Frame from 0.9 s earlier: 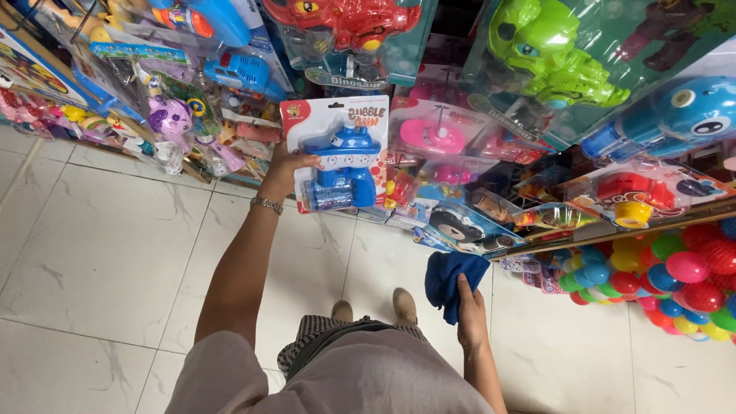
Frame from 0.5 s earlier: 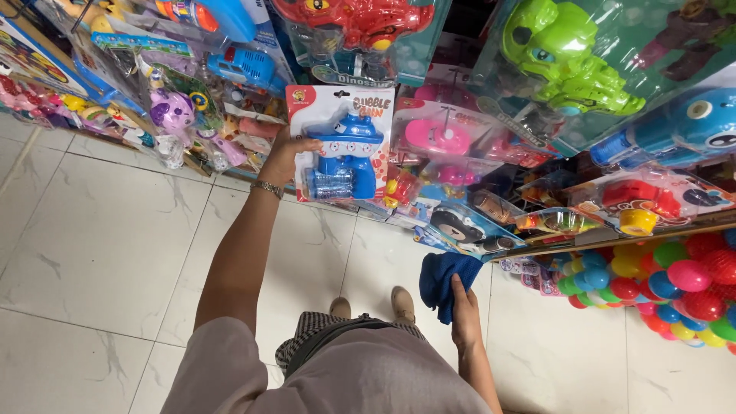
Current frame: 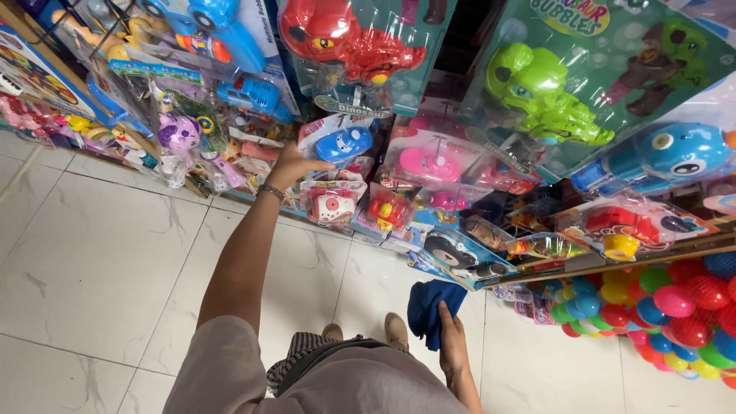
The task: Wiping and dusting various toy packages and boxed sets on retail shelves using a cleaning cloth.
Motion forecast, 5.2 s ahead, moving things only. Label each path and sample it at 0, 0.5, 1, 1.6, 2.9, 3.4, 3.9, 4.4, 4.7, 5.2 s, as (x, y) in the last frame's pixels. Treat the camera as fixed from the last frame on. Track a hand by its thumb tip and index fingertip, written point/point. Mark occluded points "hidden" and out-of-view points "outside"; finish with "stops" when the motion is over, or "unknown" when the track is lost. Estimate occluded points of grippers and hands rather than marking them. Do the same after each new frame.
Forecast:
blue cleaning cloth: (432, 308) (427, 306) (425, 310) (421, 311) (450, 256) (438, 229) (454, 252) (384, 264) (469, 202) (387, 215)
blue bubble gun package: (340, 144) (355, 149) stops
red dinosaur bubble gun package: (357, 41) (357, 41) (386, 27) (394, 45) (414, 224) (372, 186) (347, 172) (328, 178) (399, 220) (424, 220)
left hand: (330, 166)/(327, 140) (345, 110)/(303, 68) (353, 90)/(318, 52) (341, 107)/(314, 62) (368, 266)/(341, 225) (366, 253)/(332, 206) (358, 226)/(331, 200) (354, 225)/(319, 204) (385, 261)/(346, 220) (385, 272)/(354, 230)
right hand: (445, 303)/(434, 308) (438, 300)/(427, 307) (435, 304)/(423, 310) (431, 304)/(421, 313) (422, 269)/(440, 239) (418, 247)/(434, 222) (430, 264)/(442, 237) (398, 288)/(390, 261) (476, 229)/(479, 203) (396, 246)/(393, 220)

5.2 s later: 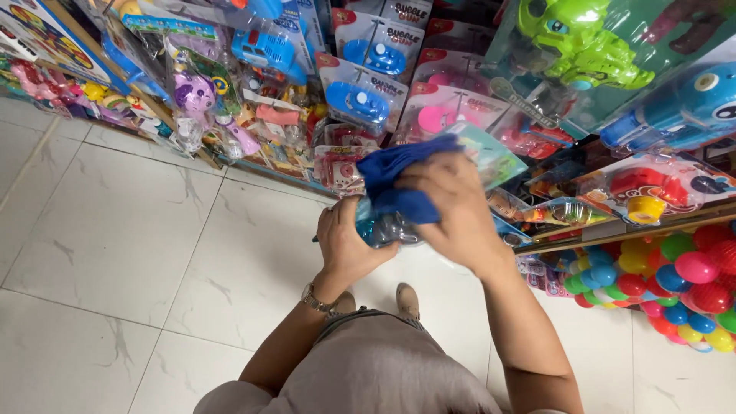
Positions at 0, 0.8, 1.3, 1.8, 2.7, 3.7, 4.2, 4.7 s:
blue cleaning cloth: (400, 178) (478, 210) (477, 216) (473, 221) (470, 223) (415, 208) (414, 141) (344, 114)
red dinosaur bubble gun package: (443, 178) outside outside outside outside stops
blue police car bubble toy package: (247, 6) (247, 6) (247, 6) (247, 6) (247, 6) outside outside (212, 87)
left hand: (395, 240)/(365, 197) (338, 92)/(303, 44) (332, 36)/outside (345, 26)/outside (274, 39)/(268, 38) (255, 15)/outside (266, 120)/(231, 78) (268, 176)/(232, 139)
right hand: (409, 211)/(407, 183) (501, 206)/(492, 200) (497, 210)/(487, 205) (494, 213)/(483, 209) (489, 216)/(483, 211) (428, 196)/(420, 199) (431, 145)/(429, 128) (340, 135)/(334, 111)

